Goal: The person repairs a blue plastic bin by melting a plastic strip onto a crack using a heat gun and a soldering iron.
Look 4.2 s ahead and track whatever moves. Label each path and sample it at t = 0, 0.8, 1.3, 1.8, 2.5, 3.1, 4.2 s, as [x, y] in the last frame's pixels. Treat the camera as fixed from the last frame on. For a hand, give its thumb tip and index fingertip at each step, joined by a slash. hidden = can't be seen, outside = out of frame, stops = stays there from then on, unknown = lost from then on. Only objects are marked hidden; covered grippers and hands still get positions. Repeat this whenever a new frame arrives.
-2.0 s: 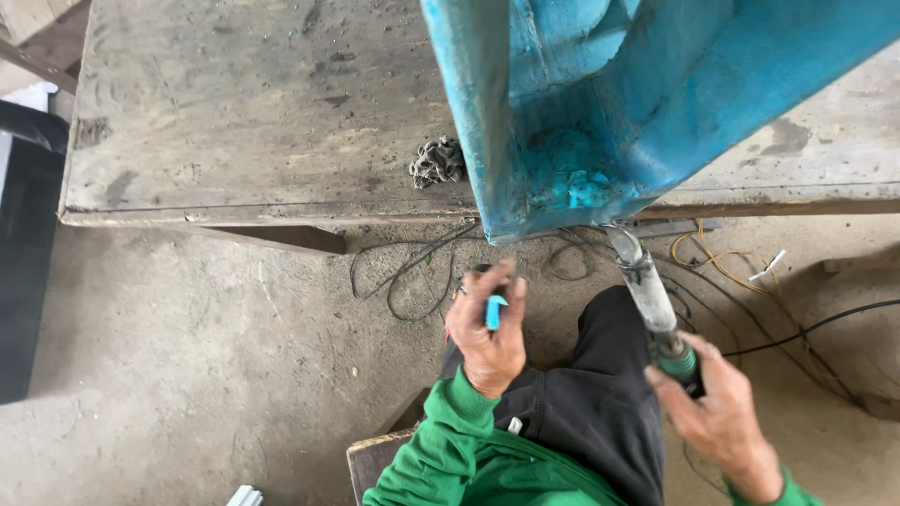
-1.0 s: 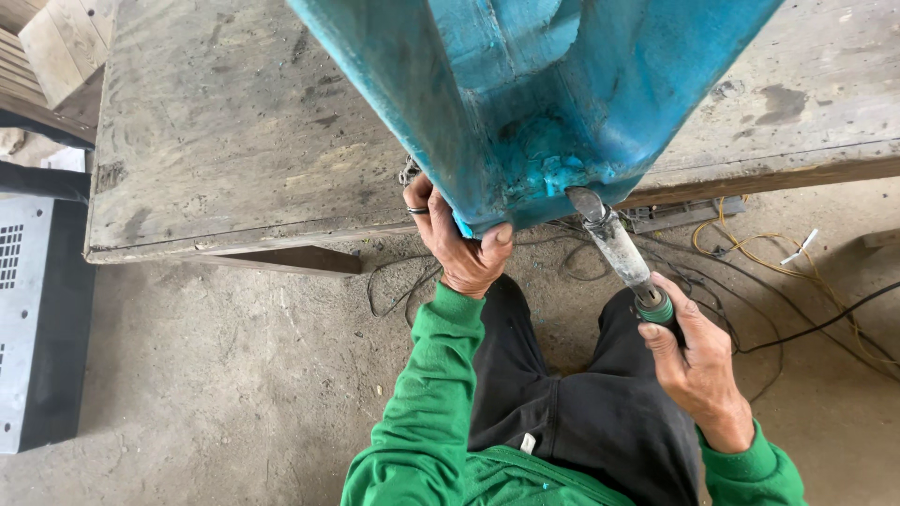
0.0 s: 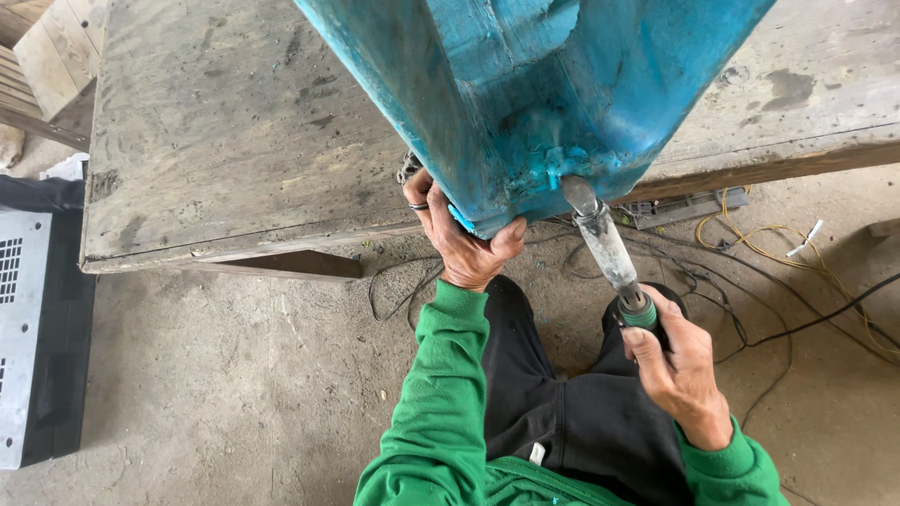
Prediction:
soldering iron with green handle: [616, 263] [598, 275] [612, 281] [605, 280] [622, 284] [622, 287] [631, 260]
left hand: [528, 227]/[459, 167] [522, 222]/[450, 156] [523, 227]/[448, 157] [521, 223]/[450, 157] [523, 223]/[441, 152] [525, 226]/[447, 157] [522, 223]/[449, 157]
right hand: [630, 329]/[633, 289] [597, 340]/[631, 297] [607, 367]/[644, 312] [616, 377]/[646, 316] [615, 372]/[656, 318] [622, 373]/[659, 318] [639, 305]/[664, 261]

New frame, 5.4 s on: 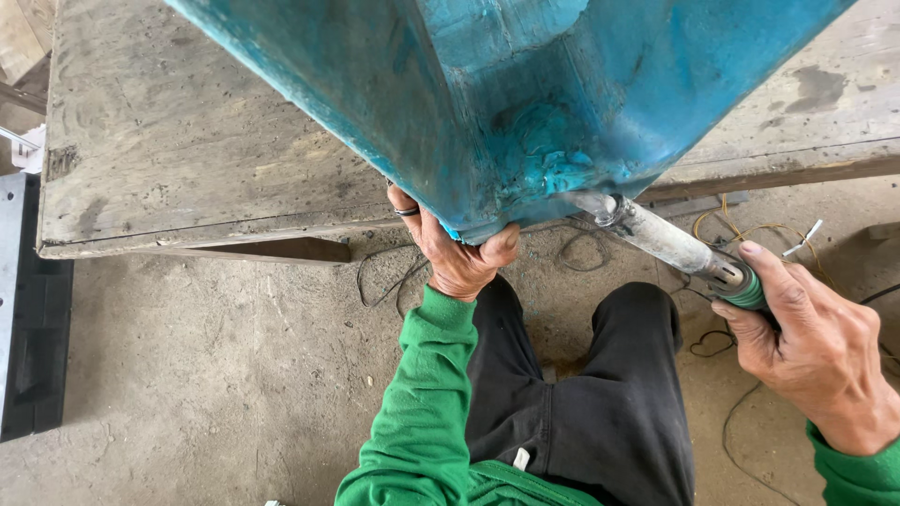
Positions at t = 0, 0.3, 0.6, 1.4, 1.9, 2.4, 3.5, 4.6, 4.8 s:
soldering iron with green handle: [689, 254] [689, 253] [689, 254] [675, 289] [652, 271] [609, 314] [756, 298] [791, 288] [796, 286]
blue plastic strip: [450, 231] [450, 229] [451, 228] [454, 231] [454, 237] [459, 234] [401, 222] [437, 222] [443, 222]
left hand: [516, 241]/[432, 166] [516, 237]/[431, 168] [518, 236]/[440, 167] [521, 239]/[445, 169] [520, 247]/[446, 169] [528, 241]/[451, 172] [412, 240]/[420, 208] [502, 225]/[411, 147] [507, 226]/[414, 142]
right hand: [720, 291]/[752, 238] [726, 291]/[755, 238] [727, 295]/[757, 238] [704, 338]/[731, 290] [676, 316]/[707, 271] [615, 409]/[650, 344] [854, 450]/[874, 354] unknown

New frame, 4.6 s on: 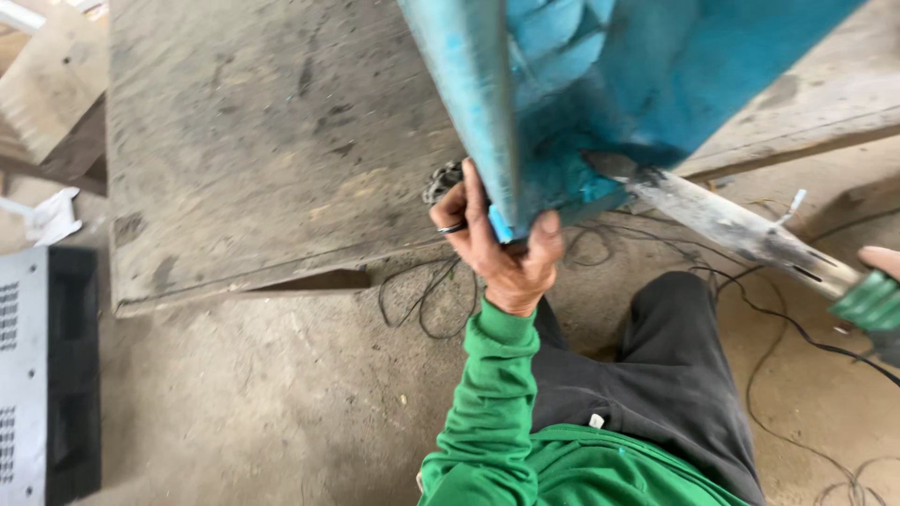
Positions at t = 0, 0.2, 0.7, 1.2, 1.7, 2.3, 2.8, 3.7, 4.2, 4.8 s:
soldering iron with green handle: [773, 246] [777, 244] [780, 244] [767, 251] [750, 270] [671, 290] [702, 298] [761, 269] [786, 272] [795, 273]
blue plastic strip: [499, 225] [504, 224] [509, 223] [508, 222] [511, 222] [491, 309] [540, 264] [545, 256] stops
left hand: [558, 221]/[468, 166] [562, 220]/[469, 162] [566, 219]/[473, 161] [563, 217]/[471, 161] [568, 217]/[476, 162] [520, 283]/[492, 254] [562, 228]/[497, 197] [553, 219]/[491, 183] stops

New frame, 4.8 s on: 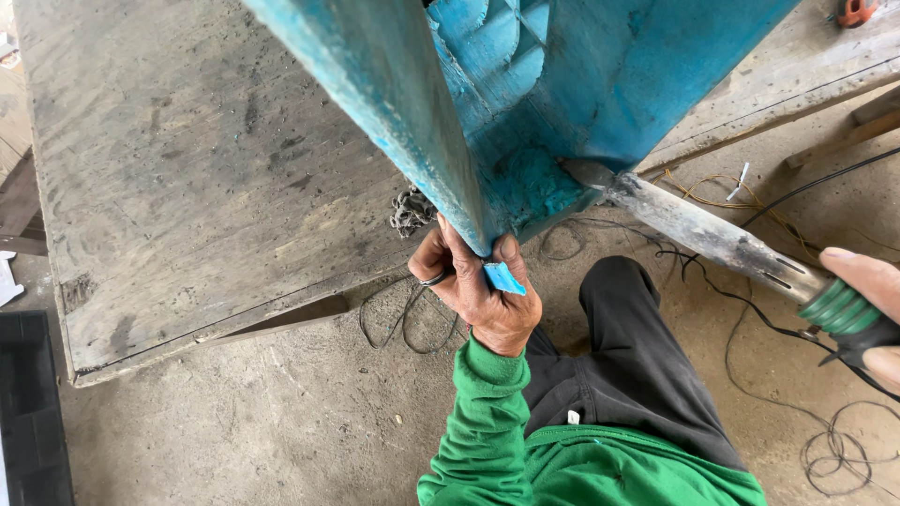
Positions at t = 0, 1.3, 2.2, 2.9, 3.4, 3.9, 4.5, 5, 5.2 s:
soldering iron with green handle: [738, 253] [619, 270] [579, 260] [573, 269] [562, 265] [563, 263] [566, 265] [566, 274] [571, 276]
blue plastic strip: [503, 278] [461, 321] [566, 336] [559, 327] [555, 318] [548, 306] [553, 316] [552, 319] [560, 323]
left hand: [508, 241]/[441, 214] [480, 294]/[461, 261] [587, 319]/[589, 308] [581, 311]/[583, 304] [579, 300]/[580, 290] [572, 288]/[573, 276] [578, 301]/[575, 284] [576, 305]/[573, 288] [587, 309]/[586, 294]
right hand: [842, 352]/[812, 272] [656, 345]/[668, 289] [591, 316]/[605, 271] [585, 314]/[588, 273] [578, 310]/[585, 267] [569, 301]/[577, 259] [576, 313]/[578, 272] [577, 318]/[577, 276] [586, 319]/[588, 278]

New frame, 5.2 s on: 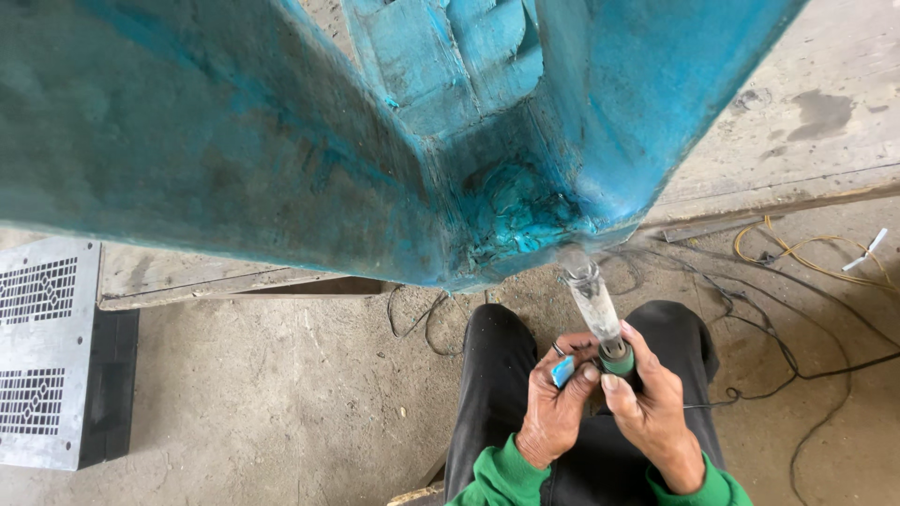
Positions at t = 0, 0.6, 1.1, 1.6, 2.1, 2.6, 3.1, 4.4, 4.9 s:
soldering iron with green handle: [600, 318] [626, 345] [606, 334] [630, 322] [644, 321] [643, 317] [652, 319] [654, 311] [636, 315]
blue plastic strip: [562, 371] [573, 414] [568, 398] [586, 379] [612, 357] [612, 361] [615, 366] [629, 358] [615, 371]
left hand: [597, 366]/[608, 347] [615, 425]/[637, 399] [607, 403]/[626, 397] [623, 385]/[642, 371] [646, 366]/[664, 354] [651, 365]/[663, 357] [657, 376]/[664, 356] [670, 365]/[676, 351] [656, 374]/[658, 356]
right hand: [610, 372]/[627, 325] [642, 438]/[676, 375] [622, 416]/[653, 365] [641, 393]/[673, 349] [659, 378]/[692, 334] [662, 379]/[694, 335] [672, 379]/[698, 332] [679, 374]/[707, 328] [673, 383]/[694, 330]

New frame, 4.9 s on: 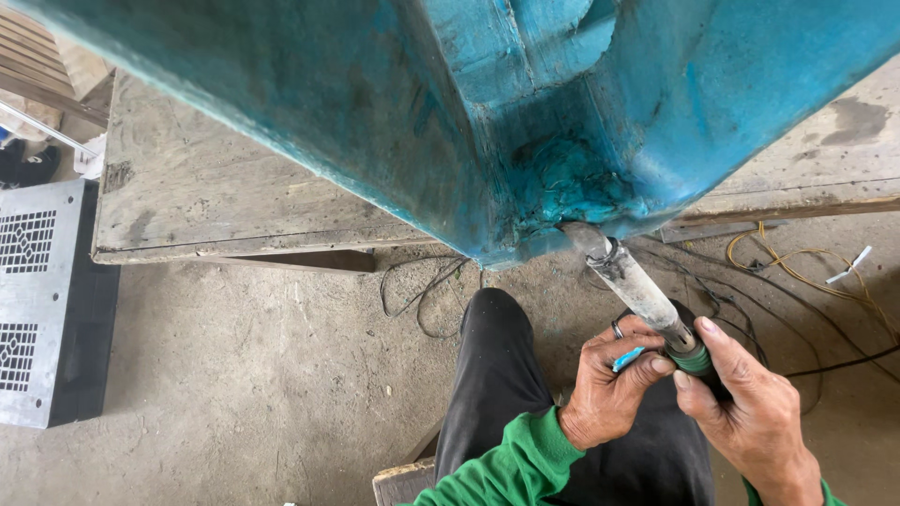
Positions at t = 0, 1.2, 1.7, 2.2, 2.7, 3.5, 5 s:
soldering iron with green handle: [651, 305] [677, 306] [648, 324] [638, 325] [671, 335] [715, 347] [654, 361]
blue plastic strip: [627, 358] [659, 341] [630, 364] [607, 375] [598, 410] [351, 127] [298, 163]
crumpled gray rag: hidden hidden hidden hidden hidden [451, 172] [388, 255]
left hand: [670, 362]/[671, 346] [697, 353]/[699, 345] [671, 370]/[671, 358] [657, 384]/[662, 367] [655, 421]/[659, 378] [356, 158]/[310, 116] [376, 275]/[361, 236]
right hand: [682, 374]/[707, 322] [701, 371]/[735, 317] [676, 382]/[703, 337] [663, 404]/[698, 348] [736, 476]/[786, 408] [724, 497]/[766, 434] outside/[726, 436]

